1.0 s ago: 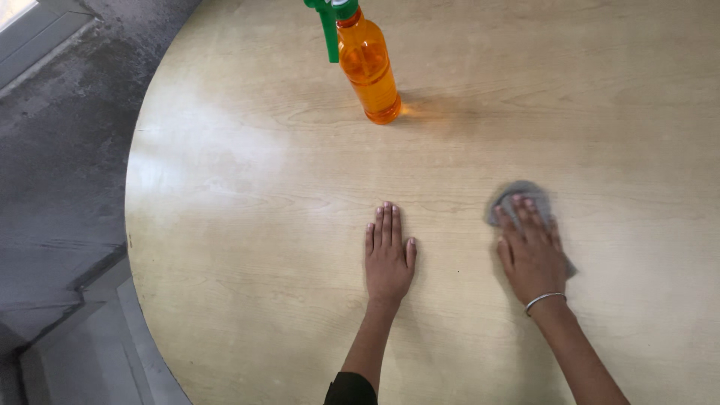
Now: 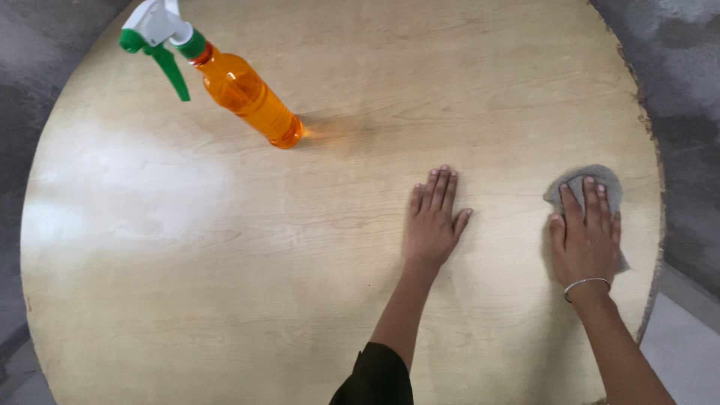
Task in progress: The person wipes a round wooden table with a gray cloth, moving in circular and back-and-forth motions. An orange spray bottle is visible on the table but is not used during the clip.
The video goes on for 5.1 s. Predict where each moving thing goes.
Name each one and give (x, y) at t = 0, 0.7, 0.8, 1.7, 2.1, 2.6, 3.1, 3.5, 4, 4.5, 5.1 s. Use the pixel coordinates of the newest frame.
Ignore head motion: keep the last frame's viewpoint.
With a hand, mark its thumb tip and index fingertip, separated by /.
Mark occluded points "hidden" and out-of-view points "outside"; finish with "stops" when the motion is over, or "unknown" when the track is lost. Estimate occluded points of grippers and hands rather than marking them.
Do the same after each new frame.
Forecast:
gray cloth: (587, 198) (572, 152) (558, 115) (421, 178) (448, 136) (540, 81) (508, 45) (528, 66) (430, 184) (411, 203) (397, 242)
left hand: (472, 210)/(454, 172) (445, 216)/(439, 186) (445, 217)/(440, 187) (431, 230)/(415, 203) (432, 221)/(423, 199) (477, 183)/(468, 165) (524, 130)/(496, 110) (525, 126)/(496, 108) (456, 207)/(428, 194) (441, 272)/(408, 260) (396, 242)/(376, 250)
right hand: (556, 217)/(567, 188) (550, 179)/(549, 148) (528, 139)/(536, 112) (421, 210)/(404, 187) (431, 167)/(427, 138) (536, 112)/(520, 89) (495, 66)/(487, 43) (519, 91)/(510, 66) (440, 201)/(416, 188) (419, 234)/(396, 209) (408, 246)/(387, 235)

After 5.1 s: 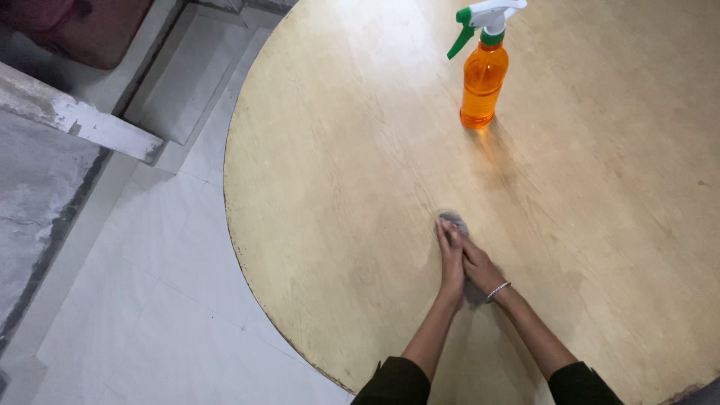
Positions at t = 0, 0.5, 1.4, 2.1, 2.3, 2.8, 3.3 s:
gray cloth: (457, 234) (445, 168) (483, 287) (572, 342) (579, 346) (582, 342) (497, 282)
orange spray bottle: (485, 72) (465, 56) (574, 233) (702, 321) (711, 323) outside (574, 233)
left hand: (456, 234)/(439, 221) (431, 150)/(436, 157) (549, 285)/(544, 254) (664, 367)/(641, 327) (676, 369)/(648, 329) (682, 367)/(650, 325) (557, 272)/(536, 228)
right hand: (459, 245)/(456, 222) (450, 73)/(473, 28) (584, 189)/(600, 161) outside/(705, 242) outside/(711, 248) outside (586, 193)/(600, 173)

